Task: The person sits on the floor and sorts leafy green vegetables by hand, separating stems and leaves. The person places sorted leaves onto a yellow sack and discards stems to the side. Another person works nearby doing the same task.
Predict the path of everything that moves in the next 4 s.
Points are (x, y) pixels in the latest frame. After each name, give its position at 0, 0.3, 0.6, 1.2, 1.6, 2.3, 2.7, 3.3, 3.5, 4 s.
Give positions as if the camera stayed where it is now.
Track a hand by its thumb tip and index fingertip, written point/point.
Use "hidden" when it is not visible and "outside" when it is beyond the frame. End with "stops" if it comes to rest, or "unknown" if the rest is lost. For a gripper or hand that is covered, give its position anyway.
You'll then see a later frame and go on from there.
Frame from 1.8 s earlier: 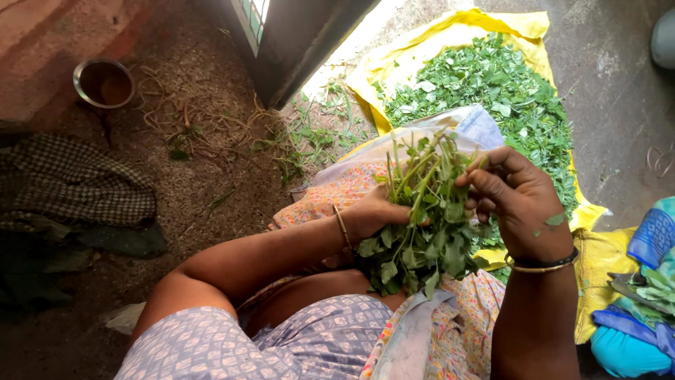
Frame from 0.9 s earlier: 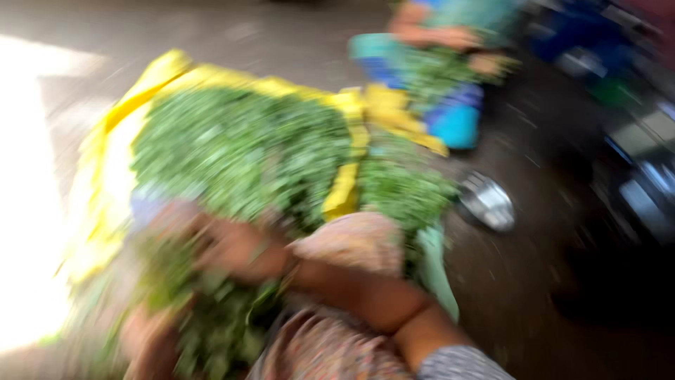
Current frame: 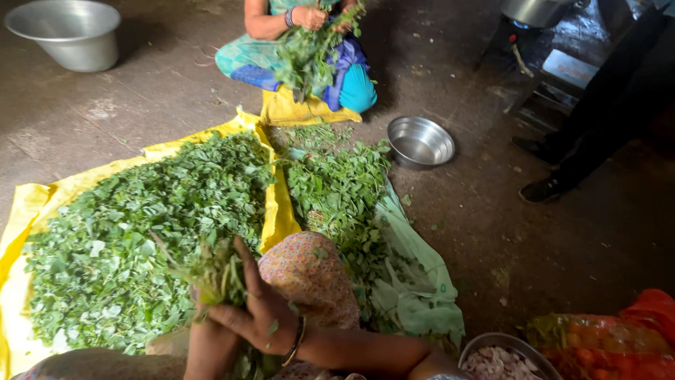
bunch of leafy greens: (225, 296) (253, 292) (278, 291) (303, 287) (322, 293) (324, 307) (307, 297) (295, 254) stops
left hand: (239, 298)/(227, 270) (269, 306)/(248, 264) (277, 306)/(271, 275) (326, 302)/(322, 268) (339, 319)/(338, 280) (328, 307)/(326, 278) (329, 297)/(328, 271) (312, 270)/(307, 247) (310, 257)/(306, 244) (309, 255)/(302, 244)
right hand: (214, 311)/(241, 240) (255, 287)/(257, 247) (276, 269)/(276, 241) (302, 276)/(311, 233) (367, 252)/(345, 204) (324, 276)/(332, 269) (323, 278)/(332, 273) (323, 277)/(315, 224) (307, 282)/(308, 233) (304, 273)/(304, 232)

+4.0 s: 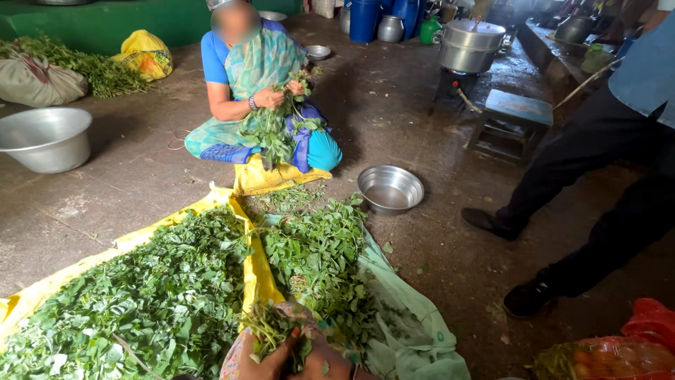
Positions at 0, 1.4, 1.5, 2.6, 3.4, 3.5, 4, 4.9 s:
bunch of leafy greens: (276, 334) (285, 348) (286, 350) (276, 344) (256, 340) (247, 351) (253, 360) (204, 342)
left hand: (294, 334)/(286, 321) (310, 372)/(307, 321) (303, 375)/(300, 318) (301, 357)/(302, 340) (273, 338)/(272, 327) (254, 328)/(255, 323) (237, 331)/(249, 344) (244, 359)/(236, 343)
right hand: (286, 360)/(285, 309) outside/(276, 357) outside/(276, 358) outside/(276, 357) outside/(282, 332) outside/(284, 307) outside/(268, 368) (289, 371)/(283, 340)

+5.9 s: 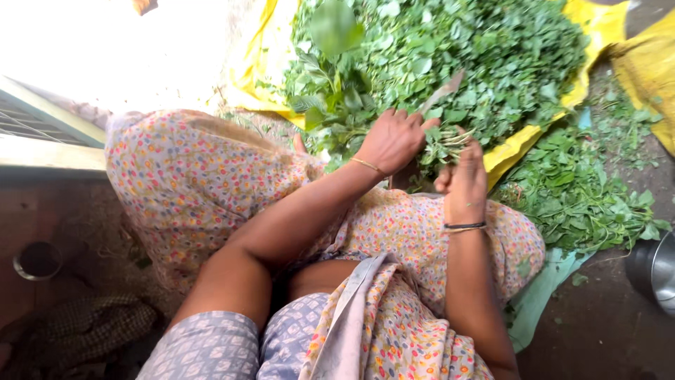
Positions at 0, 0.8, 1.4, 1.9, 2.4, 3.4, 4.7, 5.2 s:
bunch of leafy greens: (359, 114) (362, 108) (398, 123) (392, 107) (384, 115) (347, 52) (382, 86) (400, 103)
left hand: (419, 134)/(431, 121) (424, 136)/(431, 126) (444, 167)/(471, 155) (447, 168)/(462, 161) (445, 165)/(460, 157) (393, 98)/(423, 83) (402, 146)/(430, 117) (411, 151)/(428, 130)
right hand: (475, 150)/(462, 135) (500, 177)/(501, 173) (483, 156)/(480, 152) (500, 201)/(499, 195) (479, 198)/(487, 196) (536, 316)/(551, 323) (437, 165)/(438, 153) (437, 156)/(453, 145)

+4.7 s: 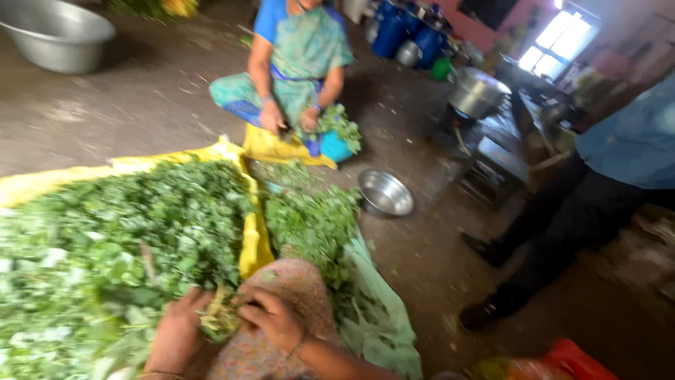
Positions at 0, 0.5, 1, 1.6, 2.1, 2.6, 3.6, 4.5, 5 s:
bunch of leafy greens: (158, 317) (183, 311) (188, 349) (176, 340) (188, 333) (190, 335) (162, 351) (178, 360) (179, 360)
left hand: (221, 328)/(217, 293) (228, 324)/(225, 300) (232, 324)/(226, 295) (224, 312)/(223, 288) (240, 307)/(222, 282) (241, 308)/(222, 283) (227, 301)/(222, 289) (230, 309)/(224, 303) (231, 309)/(225, 297)
right hand: (248, 312)/(242, 306) (243, 307)/(244, 292) (272, 297)/(269, 280) (248, 342)/(238, 338) (243, 346)/(232, 344) (233, 359)/(224, 355) (239, 314)/(244, 296) (245, 302)/(248, 290) (262, 287)/(267, 283)

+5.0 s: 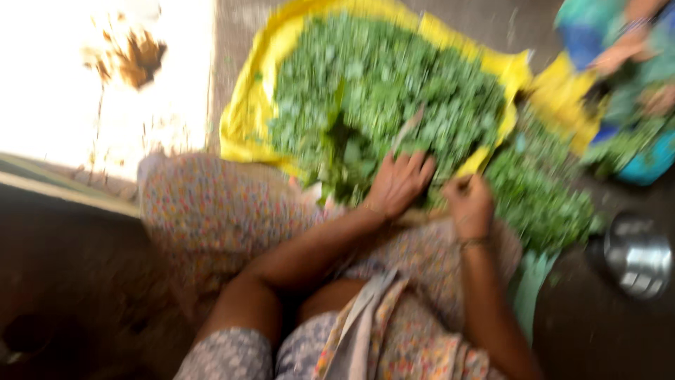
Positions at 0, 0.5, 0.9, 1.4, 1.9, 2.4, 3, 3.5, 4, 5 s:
bunch of leafy greens: (359, 169) (366, 162) (364, 158) (364, 158) (369, 148) (352, 150) (338, 167) (346, 165) (342, 164) (332, 171)
left hand: (421, 172)/(427, 159) (420, 169)/(436, 154) (425, 174)/(437, 157) (429, 175)/(440, 158) (427, 182)/(445, 167) (402, 161)/(412, 151) (392, 179)/(391, 175) (391, 180)/(392, 175) (388, 177)/(390, 171) (385, 188)/(387, 173)
right hand: (450, 179)/(456, 181) (502, 194)/(511, 190) (467, 201)/(466, 193) (454, 208)/(461, 200) (467, 207)/(469, 208) (544, 260)/(560, 251) (405, 168)/(403, 172) (440, 165)/(423, 161) (436, 167)/(424, 159) (400, 166)/(397, 173)

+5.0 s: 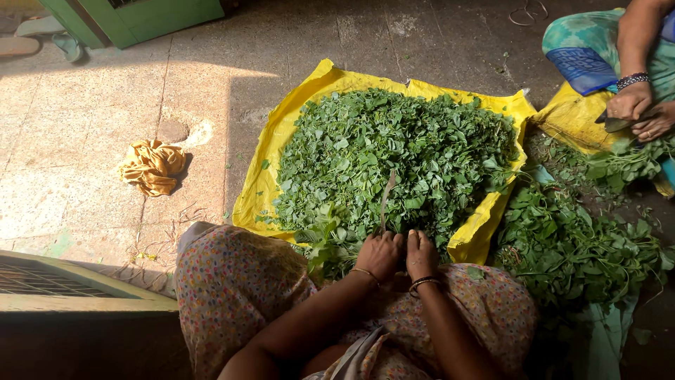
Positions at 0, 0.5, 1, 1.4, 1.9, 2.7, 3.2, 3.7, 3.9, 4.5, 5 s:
bunch of leafy greens: (343, 245) (340, 242) (323, 207) (313, 224) (314, 232) (322, 225) (321, 220) (309, 238) (318, 244) (314, 227) (313, 213)
left hand: (396, 257)/(395, 241) (390, 243)/(389, 241) (377, 207)/(374, 202) (363, 219)/(364, 208) (365, 229)/(360, 231) (371, 228)/(368, 225) (364, 221)/(362, 213) (354, 236)/(351, 231) (372, 252)/(362, 225) (359, 226)/(356, 220) (354, 224)/(350, 219)
right hand: (412, 230)/(412, 236) (410, 226)/(410, 233) (394, 189)/(391, 196) (373, 191)/(376, 199) (422, 190)/(433, 186) (388, 214)/(386, 221) (380, 203)/(377, 216) (390, 209)/(382, 214) (365, 216)/(366, 229) (375, 204)/(375, 210) (380, 193)/(380, 202)

